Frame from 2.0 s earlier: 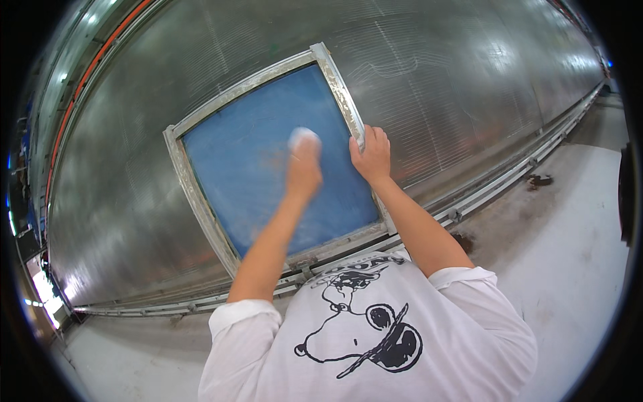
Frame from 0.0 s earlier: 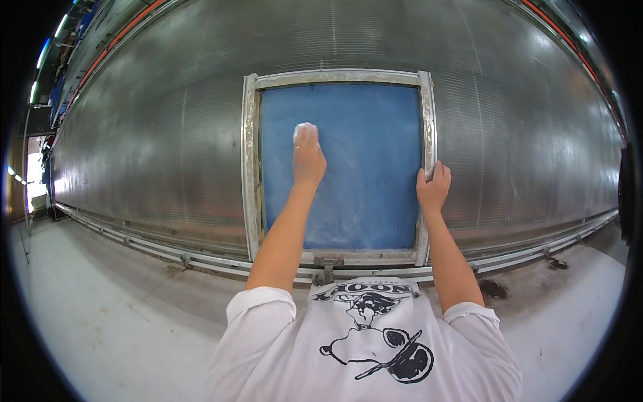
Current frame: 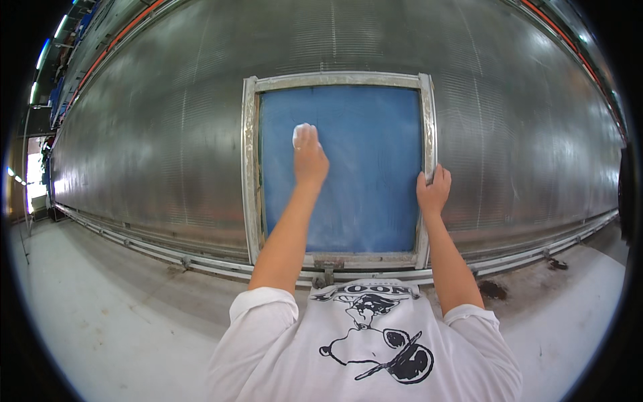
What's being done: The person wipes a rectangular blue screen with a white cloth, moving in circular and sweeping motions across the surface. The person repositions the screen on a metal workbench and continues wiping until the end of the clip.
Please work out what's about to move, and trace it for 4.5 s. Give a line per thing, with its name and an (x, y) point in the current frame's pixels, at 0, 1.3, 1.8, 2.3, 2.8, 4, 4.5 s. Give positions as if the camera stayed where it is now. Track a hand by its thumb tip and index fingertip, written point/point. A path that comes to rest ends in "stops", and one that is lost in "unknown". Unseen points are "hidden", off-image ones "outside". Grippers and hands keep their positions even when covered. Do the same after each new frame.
blue mesh screen with metal frame: (340, 166) (347, 157) (350, 156) (348, 162) (349, 157) (343, 166) (342, 167)
white cloth: (302, 134) (388, 129) (382, 150) (391, 229) (300, 245) (336, 168) (309, 142)
left hand: (322, 146)/(324, 131) (382, 147)/(394, 136) (381, 170)/(391, 156) (378, 239)/(398, 234) (289, 240)/(295, 223) (332, 187)/(343, 167) (331, 179)/(340, 160)

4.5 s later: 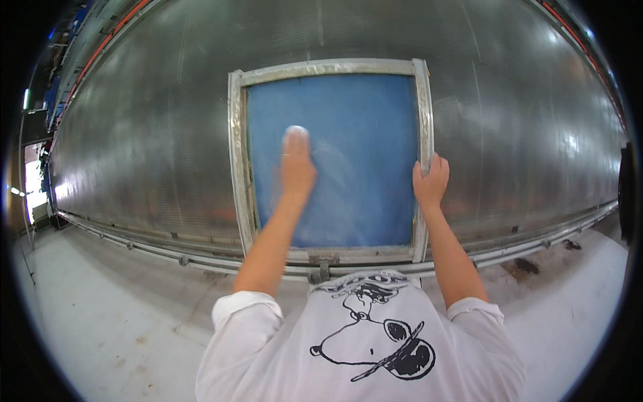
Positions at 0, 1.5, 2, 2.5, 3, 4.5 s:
blue mesh screen with metal frame: (333, 158) (333, 155) (334, 154) (335, 153) (266, 151) (244, 161)
white cloth: (296, 136) (356, 103) (385, 174) (301, 222) (216, 235) (219, 119)
left hand: (322, 171)/(329, 152) (359, 130)/(372, 114) (374, 192)/(391, 181) (298, 229)/(295, 209) (214, 238)/(211, 223) (211, 129)/(214, 113)
right hand: (418, 163)/(433, 151) (412, 165)/(428, 154) (415, 157)/(428, 150) (419, 158)/(430, 152) (352, 147)/(366, 143) (316, 166)/(332, 154)

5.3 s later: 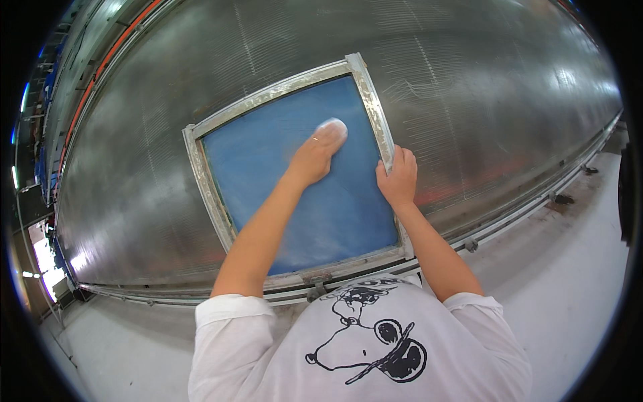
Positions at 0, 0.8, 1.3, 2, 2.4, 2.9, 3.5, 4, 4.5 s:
blue mesh screen with metal frame: (299, 173) (302, 175) (308, 171) (272, 182) stops
white cloth: (334, 130) (368, 225) (311, 241) (233, 271) (252, 222) (259, 225) (257, 234) (256, 235) (207, 184)
left hand: (329, 148)/(347, 135) (357, 231)/(376, 222) (307, 245)/(307, 231) (229, 273)/(225, 259) (256, 235)/(256, 218) (263, 241)/(264, 225) (262, 249)/(262, 233) (264, 248)/(264, 232) (215, 197)/(211, 178)
right hand: (382, 163)/(394, 146) (380, 152)/(393, 144) (391, 141)/(403, 122) (347, 168)/(361, 149) (350, 163)/(365, 145) (459, 125)/(461, 125) (464, 109)/(464, 108) (481, 121)/(482, 123) (414, 239)/(418, 218)

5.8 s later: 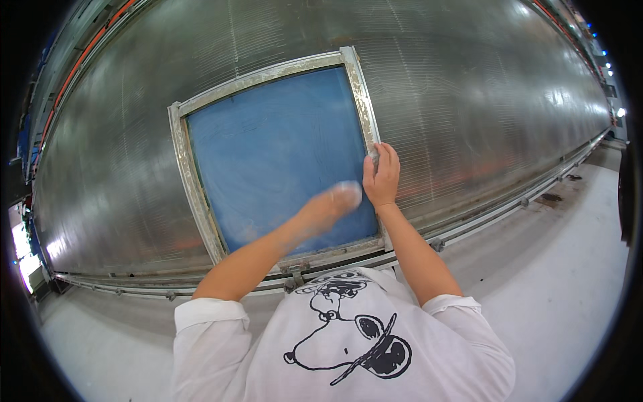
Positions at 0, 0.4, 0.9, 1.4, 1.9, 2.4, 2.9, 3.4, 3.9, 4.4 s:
blue mesh screen with metal frame: (281, 161) (284, 164) (289, 157) (215, 172) (193, 189) (192, 192) (191, 195) (184, 192) (186, 191) (189, 186)
white cloth: (348, 193) (355, 206) (269, 235) (182, 269) (159, 258) (142, 180) (144, 159) (187, 152) (211, 187) (181, 176)
left hand: (338, 207)/(356, 199) (345, 217)/(364, 208) (268, 239)/(266, 222) (180, 276)/(173, 262) (162, 265)/(156, 252) (154, 188)/(148, 174) (155, 167)/(150, 153) (177, 154)/(176, 140) (204, 193)/(212, 180) (192, 189)/(191, 174)
right hand: (367, 159)/(378, 145) (369, 153)/(382, 140) (372, 147)/(384, 133) (291, 153)/(303, 132) (251, 181)/(265, 163) (251, 183)/(265, 165) (250, 190)/(262, 172) (242, 193)/(253, 174) (239, 191)/(250, 173) (240, 187)/(253, 172)

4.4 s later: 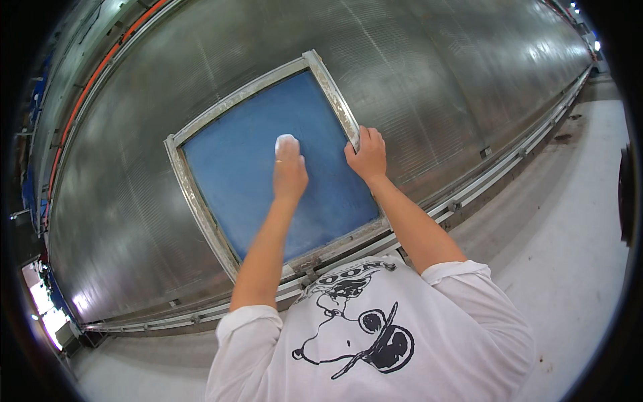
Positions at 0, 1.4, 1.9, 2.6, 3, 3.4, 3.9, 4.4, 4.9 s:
blue mesh screen with metal frame: (280, 165) (291, 173) (290, 172) (292, 172) (289, 171) (286, 163) (292, 161) (295, 165) (294, 167)
white cloth: (286, 145) (272, 227) (281, 182) (287, 181) (250, 142) (270, 107) (342, 154) (341, 169) (332, 208)
left hand: (301, 156)/(298, 141) (273, 235)/(261, 222) (288, 200)/(291, 179) (284, 194)/(286, 174) (251, 154)/(249, 135) (282, 125)/(287, 106) (322, 158)/(335, 146) (332, 183)/(344, 170) (328, 222)/(328, 204)
right hand: (350, 145)/(360, 129) (367, 138)/(376, 119) (367, 138)/(375, 120) (370, 141)/(379, 123) (368, 142)/(377, 124) (365, 143)/(375, 125) (364, 145)/(373, 127) (364, 139)/(373, 124) (369, 132)/(376, 116)

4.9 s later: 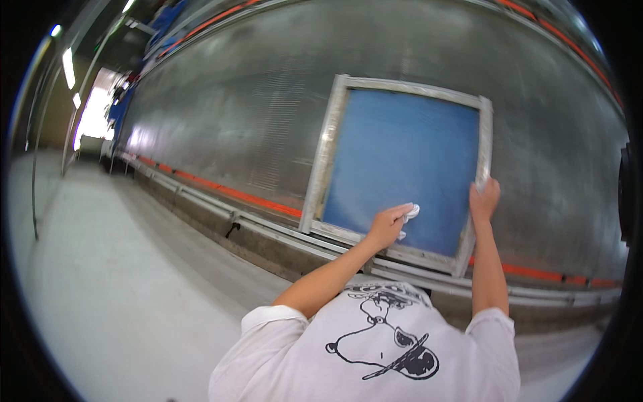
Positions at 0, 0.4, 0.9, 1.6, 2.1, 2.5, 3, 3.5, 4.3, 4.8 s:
blue mesh screen with metal frame: (403, 169) (408, 165) (403, 168) (402, 167) (400, 165) (401, 160) (409, 157) (411, 156) (409, 166) (408, 157)
white cloth: (410, 214) (360, 222) (362, 200) (418, 188) (364, 110) (405, 110) (431, 108) (442, 209) (416, 217) (351, 210)
left hand: (400, 221)/(409, 209) (356, 224)/(357, 210) (357, 207)/(361, 191) (405, 183)/(416, 172) (381, 128)/(389, 114) (405, 126)/(415, 112) (435, 132)/(447, 125) (431, 199)/(445, 196) (406, 215)/(414, 200) (350, 220)/(343, 198)
right hand: (471, 183)/(484, 175) (482, 175)/(496, 163) (476, 183)/(491, 173) (479, 188)/(494, 179) (478, 187)/(493, 178) (475, 187)/(491, 177) (473, 184)/(487, 174) (473, 183)/(487, 174) (484, 177)/(497, 168) (485, 174)/(499, 162)

